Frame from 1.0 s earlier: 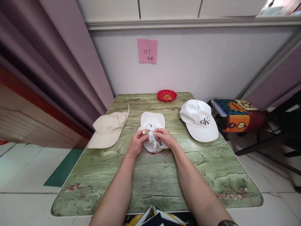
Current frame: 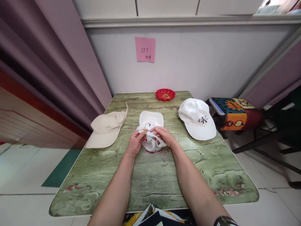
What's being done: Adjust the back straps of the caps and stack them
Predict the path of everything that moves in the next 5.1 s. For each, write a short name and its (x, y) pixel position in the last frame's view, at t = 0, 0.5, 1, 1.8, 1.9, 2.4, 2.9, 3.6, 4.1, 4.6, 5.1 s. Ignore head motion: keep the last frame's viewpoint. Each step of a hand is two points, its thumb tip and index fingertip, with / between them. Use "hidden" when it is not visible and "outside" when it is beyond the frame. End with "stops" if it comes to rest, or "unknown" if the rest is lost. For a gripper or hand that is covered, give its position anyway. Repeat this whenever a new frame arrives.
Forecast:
right hand: (155, 129)/(151, 132) (156, 132)/(155, 134) (158, 147)/(156, 140) (151, 134)/(151, 134) (152, 134)/(152, 135) (154, 132)/(155, 136) (154, 132)/(154, 135) (152, 134)/(152, 134) (153, 134)/(152, 134) (154, 130)/(155, 138) (155, 130)/(154, 135)

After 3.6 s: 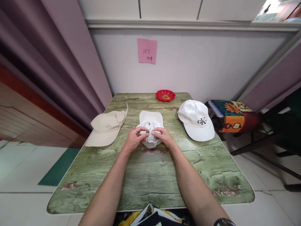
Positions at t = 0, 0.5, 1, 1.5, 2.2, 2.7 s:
left hand: (149, 135)/(148, 132) (150, 136)/(150, 133) (147, 136)/(147, 135) (146, 137)/(144, 136) (141, 132)/(137, 137) (134, 135)/(140, 125)
right hand: (152, 134)/(151, 134) (152, 133)/(152, 134) (154, 130)/(154, 138) (155, 130)/(153, 135) (157, 128)/(160, 135) (162, 143)/(159, 125)

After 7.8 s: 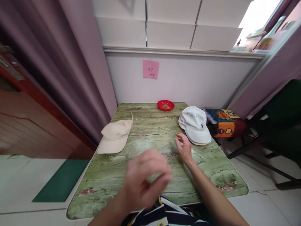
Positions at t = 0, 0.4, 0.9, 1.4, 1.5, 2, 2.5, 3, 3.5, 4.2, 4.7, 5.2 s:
beige cap: (115, 136) (115, 136) (123, 139) (132, 142) (147, 125) (157, 137) (159, 138) (160, 138) (162, 141) (161, 137) (160, 137) (162, 137)
left hand: (168, 183)/(172, 180) (129, 139)/(122, 131) unknown
right hand: (176, 139)/(176, 135) (159, 138)/(159, 137) (159, 139)/(158, 140) (160, 139)/(158, 140) (162, 137)/(161, 136) (165, 139)/(172, 130) (163, 149)/(160, 145) (168, 137)/(167, 136) (163, 132)/(162, 134) (164, 135)/(162, 137) (163, 137)/(161, 135) (165, 136)/(165, 138)

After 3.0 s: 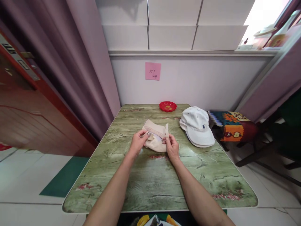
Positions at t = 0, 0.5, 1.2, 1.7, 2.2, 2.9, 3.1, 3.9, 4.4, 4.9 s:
left hand: (151, 134)/(149, 135) (150, 134)/(147, 133) (156, 139)/(155, 135) (153, 140)/(155, 137) (155, 137)/(156, 134) (155, 139)/(156, 136) (155, 139)/(156, 136) (156, 140)/(158, 136) (156, 138)/(154, 137) (157, 138)/(155, 139)
right hand: (167, 138)/(165, 136) (160, 131)/(160, 133) (162, 135)/(160, 137) (161, 137)/(160, 135) (163, 136)/(163, 138) (160, 137)/(160, 137) stops

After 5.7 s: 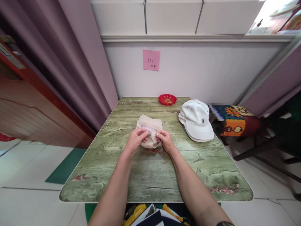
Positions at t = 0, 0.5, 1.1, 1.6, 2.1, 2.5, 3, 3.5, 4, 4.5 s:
left hand: (150, 133)/(149, 133) (149, 133)/(149, 133) (149, 131)/(147, 134) (149, 132)/(148, 134) (152, 135)/(150, 135) (152, 135)/(150, 136) (149, 137)/(150, 133) (144, 137)/(142, 137) (148, 140)/(149, 135) (147, 139)/(147, 137)
right hand: (156, 134)/(156, 138) (155, 134)/(155, 135) (155, 135)/(155, 134) (154, 136)/(153, 137) (154, 136)/(154, 139) (153, 137)/(152, 136) (153, 137)/(152, 136) (161, 132)/(159, 132) (151, 137)/(150, 136) (151, 138)/(151, 137)

